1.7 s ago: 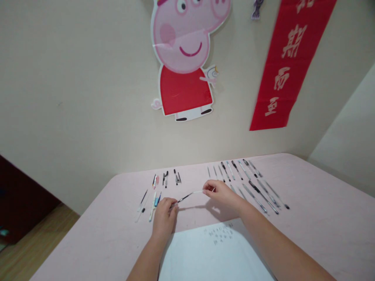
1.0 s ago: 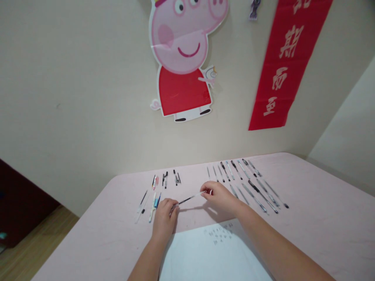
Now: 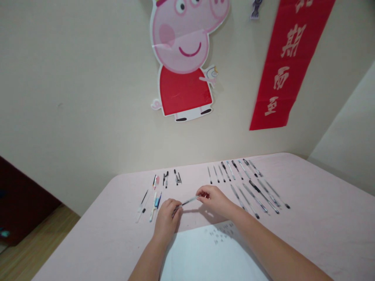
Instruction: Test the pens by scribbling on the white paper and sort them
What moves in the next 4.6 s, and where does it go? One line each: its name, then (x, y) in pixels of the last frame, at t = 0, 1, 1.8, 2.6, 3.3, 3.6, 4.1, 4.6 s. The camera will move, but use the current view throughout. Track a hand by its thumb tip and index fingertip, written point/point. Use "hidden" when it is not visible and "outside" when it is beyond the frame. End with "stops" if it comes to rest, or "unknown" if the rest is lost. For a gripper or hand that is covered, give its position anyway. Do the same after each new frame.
left hand: (180, 208)/(182, 207) (181, 209)/(184, 208) (181, 209)/(183, 208) (179, 208)/(184, 207) (178, 205)/(179, 204) (178, 204)/(179, 204) (178, 205)/(179, 204) (174, 201)/(174, 201)
right hand: (199, 198)/(196, 198) (197, 196)/(203, 206) (198, 197)/(203, 204) (196, 195)/(203, 204) (199, 192)/(199, 194) (199, 195)/(200, 196) (199, 195)/(202, 198) (197, 202)/(199, 203)

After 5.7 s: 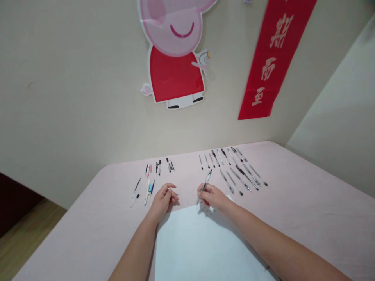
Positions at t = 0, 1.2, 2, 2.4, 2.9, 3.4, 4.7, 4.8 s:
clear gel pen: (204, 186) (213, 205) (213, 214) (216, 197) (212, 205) stops
left hand: (175, 187)/(176, 188) (194, 225)/(201, 222) (222, 226)/(225, 222) (200, 224)/(205, 215) (195, 231)/(203, 227) (193, 228)/(200, 224) stops
right hand: (197, 195)/(198, 195) (202, 209)/(201, 212) (202, 206)/(200, 205) (202, 202)/(201, 205) (203, 214)/(200, 213) stops

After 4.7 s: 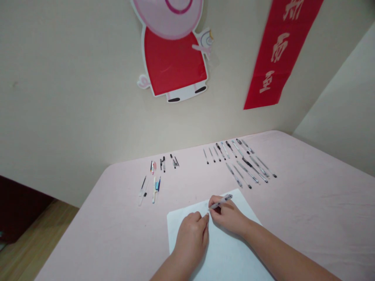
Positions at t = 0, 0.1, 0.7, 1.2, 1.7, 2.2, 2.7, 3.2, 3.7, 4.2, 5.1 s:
clear gel pen: (221, 202) (221, 202) (220, 203) (223, 199) (222, 204) (222, 199) (216, 187) (219, 173) (199, 159) (200, 161) (198, 156)
right hand: (213, 210)/(211, 212) (213, 210)/(211, 212) (214, 210)/(212, 213) (213, 208)/(212, 210) (212, 203)/(205, 200) (214, 196)/(211, 195) (214, 197)/(211, 179) (220, 179)/(214, 172) (199, 167)/(197, 158) (202, 174)/(200, 165) (202, 168)/(196, 162)

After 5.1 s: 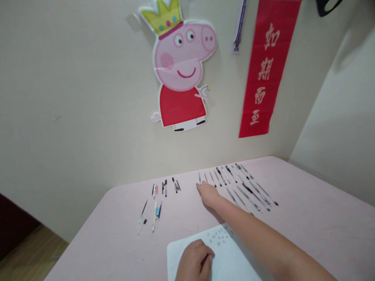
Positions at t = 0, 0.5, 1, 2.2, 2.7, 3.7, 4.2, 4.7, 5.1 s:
clear pen barrel with black grip: (175, 185) (175, 185) (175, 185) (174, 182) (183, 193) (194, 207) (194, 207) (197, 208) (193, 210)
black ink refill: (179, 185) (179, 185) (179, 185) hidden hidden (199, 209) (200, 210) (204, 214) (206, 221)
pen cap with black clip: (178, 188) (178, 188) (178, 188) hidden hidden (193, 215) (194, 216) (198, 214) (199, 212)
left hand: (207, 258)/(214, 258) (209, 258)/(216, 261) (208, 257)/(215, 260) (184, 187)/(183, 183) (190, 202)/(188, 195) (193, 220)/(196, 206) (193, 220)/(197, 209) (194, 216)/(199, 211) (187, 217)/(193, 209)
right hand: (204, 192)/(198, 186) (214, 212)/(213, 215) (215, 221)/(215, 224) (220, 214)/(215, 214) (219, 213)/(214, 213) (218, 213)/(214, 213) (219, 214)/(214, 213) (216, 218)/(207, 209) (214, 220)/(210, 222)

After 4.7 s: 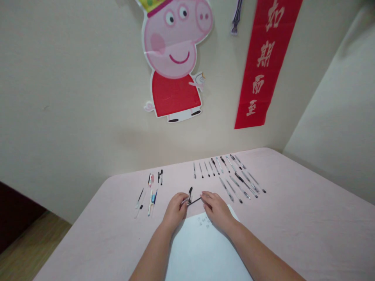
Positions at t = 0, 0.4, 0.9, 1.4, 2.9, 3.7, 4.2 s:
clear pen barrel with black grip: (189, 195) (186, 197) (184, 196) (179, 190) (186, 196) stops
black ink refill: (195, 201) (196, 207) (197, 209) (196, 206) (213, 187) (208, 190) (199, 193)
left hand: (186, 203)/(191, 198) (180, 203)/(186, 196) (180, 201)/(183, 192) (176, 198)/(177, 189) (186, 198)/(189, 200) (188, 199)/(190, 202) (189, 200)/(191, 202)
right hand: (207, 204)/(199, 197) (205, 206)/(201, 207) (209, 208)/(204, 208) (207, 206)/(203, 208) (208, 188)/(207, 188) (203, 192)/(202, 192) (200, 196)/(197, 192)

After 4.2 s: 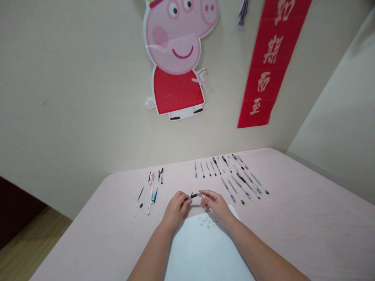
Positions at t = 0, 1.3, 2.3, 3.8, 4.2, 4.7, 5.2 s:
right hand: (201, 196)/(198, 192) (199, 198)/(198, 194) (198, 205)/(197, 206) (203, 198)/(201, 198) stops

